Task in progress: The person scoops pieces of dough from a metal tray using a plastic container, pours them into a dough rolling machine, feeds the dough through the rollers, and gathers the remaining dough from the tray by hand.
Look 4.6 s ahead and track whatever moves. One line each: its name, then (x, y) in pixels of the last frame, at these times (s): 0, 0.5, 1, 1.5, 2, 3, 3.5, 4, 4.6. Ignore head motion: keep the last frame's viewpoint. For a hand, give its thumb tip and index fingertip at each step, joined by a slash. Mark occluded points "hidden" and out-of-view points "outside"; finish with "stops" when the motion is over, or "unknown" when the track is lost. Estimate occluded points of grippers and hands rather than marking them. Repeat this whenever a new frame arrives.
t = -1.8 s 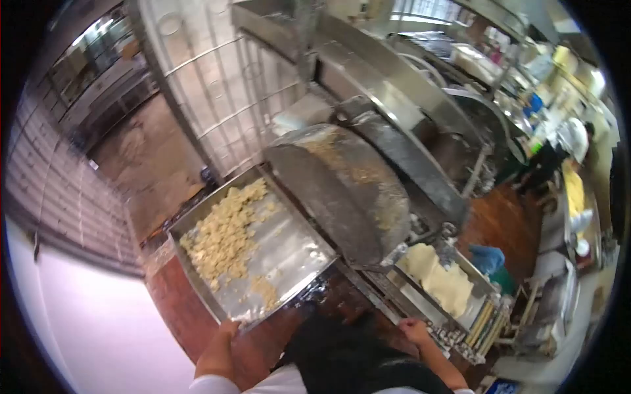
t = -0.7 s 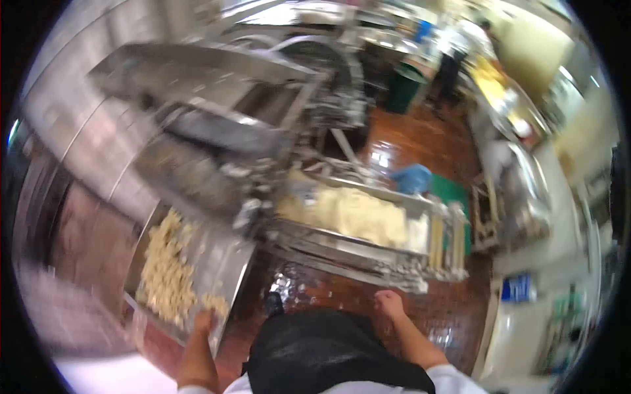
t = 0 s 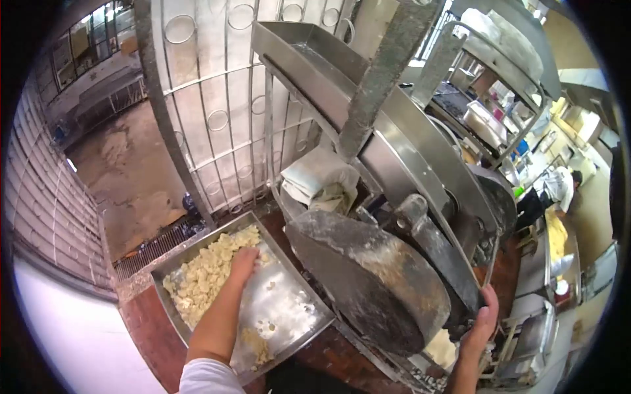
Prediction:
white cloth: (320, 181) (320, 181) (319, 174) (318, 175) (314, 156) (312, 164) (254, 155) (199, 215) (269, 265)
left hand: (257, 248)/(258, 253) (313, 191)/(304, 166) (329, 193)/(329, 177) (326, 200)/(325, 198) (302, 135)/(305, 135) (298, 166)/(300, 161) (200, 156)/(222, 149) (157, 216)/(171, 206) (263, 265)/(266, 263)

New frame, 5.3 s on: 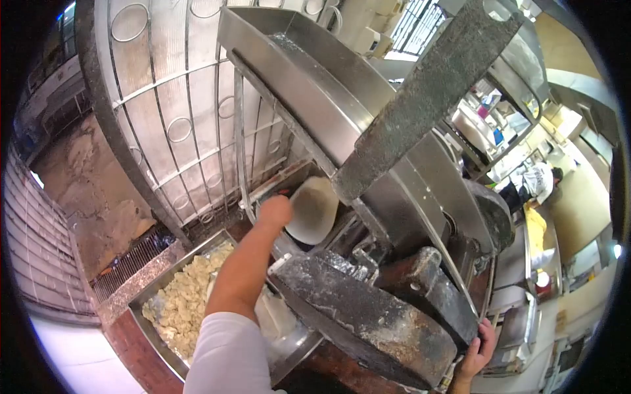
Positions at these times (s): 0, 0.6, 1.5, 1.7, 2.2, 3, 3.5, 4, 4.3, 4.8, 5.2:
white cloth: (274, 315) (274, 315) (244, 301) (214, 290) (281, 194) (295, 221) stops
white plastic jug scoop: (312, 210) (221, 351) (243, 378) (243, 378) (243, 378) (243, 378) (243, 378) (243, 378) (243, 378) (238, 381) (245, 377)
left hand: (286, 207)/(284, 206) (198, 349)/(197, 348) (245, 318)/(240, 308) (199, 304)/(197, 288) (249, 173)/(258, 162) (221, 287)/(221, 287) (233, 374)/(227, 371) outside outside outside (220, 388)/(217, 372)
right hand: (477, 337)/(482, 326) (480, 335)/(484, 322) (485, 334)/(489, 319) (487, 338)/(492, 322) (478, 338)/(483, 326) (472, 341)/(483, 329) (456, 387)/(473, 367) (413, 378)/(411, 372) outside/(349, 393) outside/(259, 391) (258, 390)/(255, 383)

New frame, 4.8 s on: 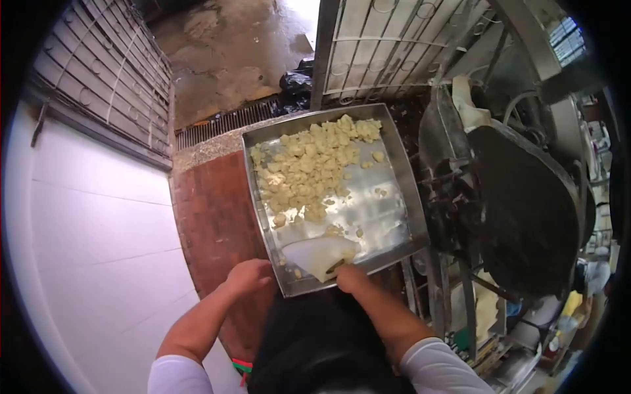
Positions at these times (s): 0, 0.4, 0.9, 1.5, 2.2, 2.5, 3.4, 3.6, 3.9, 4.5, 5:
white plastic jug scoop: (320, 256) (326, 256) (371, 214) (347, 185) (356, 212) (361, 212) (348, 203) (348, 202) (347, 201) (349, 205) (345, 208)
scoopful of dough pieces: hidden hidden hidden (327, 168) (342, 197) (338, 205) (336, 197) (335, 195) (332, 197) (335, 201) (338, 200)
left hand: (270, 277)/(268, 262) (298, 256)/(307, 237) (310, 129)/(304, 126) (328, 146)/(316, 148) (338, 185)/(331, 185) (289, 159)/(274, 154) (334, 184)/(329, 184) (332, 181)/(327, 180) (329, 174)/(326, 169) (339, 184)/(328, 171) (339, 195)/(339, 186)
right hand: (340, 278)/(339, 275) (332, 276)/(330, 268) (373, 217)/(377, 222) (337, 179)/(350, 187) (354, 215)/(358, 219) (351, 213)/(363, 220) (336, 208)/(345, 212) stops

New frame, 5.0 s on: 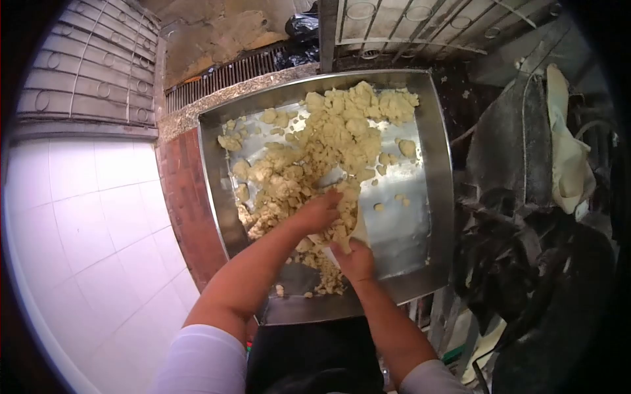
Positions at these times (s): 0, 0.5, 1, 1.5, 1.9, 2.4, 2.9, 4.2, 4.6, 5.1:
white plastic jug scoop: (345, 229) (339, 248) (332, 371) hidden hidden hidden hidden hidden hidden hidden
scoopful of dough pieces: (335, 219) (336, 226) (328, 314) hidden hidden hidden hidden hidden hidden hidden
left hand: (337, 212)/(341, 194) (298, 218)/(303, 201) (238, 326)/(306, 293) unknown
right hand: (330, 243)/(344, 244) (351, 254)/(356, 264) (348, 378)/(348, 376) unknown

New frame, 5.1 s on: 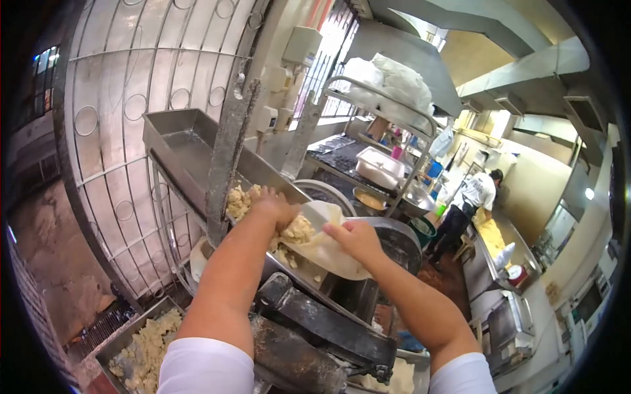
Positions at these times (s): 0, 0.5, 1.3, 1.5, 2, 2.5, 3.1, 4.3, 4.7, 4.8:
white plastic jug scoop: (330, 241) (322, 199) (328, 168) (338, 170) (479, 262) (466, 287) outside (189, 372) (160, 360) (160, 360)
left hand: (296, 208)/(280, 195) (254, 144)/(242, 144) (264, 178)/(255, 171) (265, 177)/(247, 165) (306, 200)/(294, 187) (80, 365)/(91, 369) unknown
right hand: (326, 227)/(339, 239) (323, 180)/(340, 190) (301, 207)/(322, 191) (309, 208)/(330, 194) (496, 280)/(499, 278) (509, 299)/(499, 289) outside (185, 372)/(196, 377) (156, 348)/(167, 355) (157, 349)/(168, 356)

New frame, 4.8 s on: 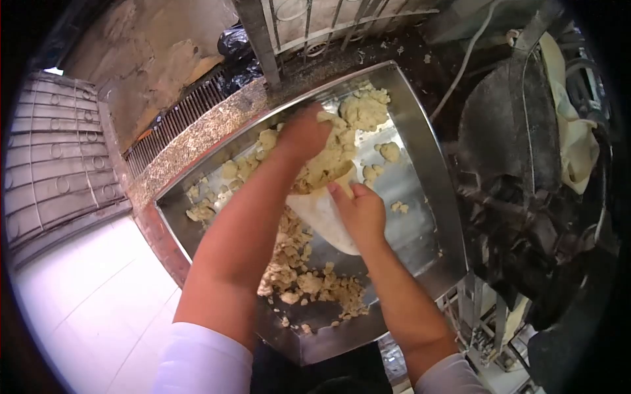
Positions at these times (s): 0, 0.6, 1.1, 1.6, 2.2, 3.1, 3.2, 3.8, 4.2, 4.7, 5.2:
white plastic jug scoop: (327, 209) (358, 240) (343, 240) (360, 275) (346, 262) (354, 274) (358, 270) (359, 277) (372, 336) outside hidden
scoopful of dough pieces: (328, 158) (344, 219) (344, 241) (342, 262) (328, 252) (319, 274) (330, 271) (338, 273) (355, 335) outside hidden
left hand: (331, 120)/(318, 104) (292, 131)/(275, 126) (344, 198)/(334, 188) (243, 182)/(227, 176) (338, 257)/(325, 241) (302, 256)/(286, 249) (320, 262)/(304, 251) (327, 244)/(323, 237) (312, 354)/(312, 305) unknown
right hand: (331, 185)/(347, 200) (372, 256)/(381, 251) (332, 234)/(352, 231) (367, 297)/(380, 293) (333, 288)/(349, 282) (337, 302)/(360, 290) (346, 298)/(367, 287) (349, 293)/(363, 291) (391, 347)/(394, 339) outside unknown

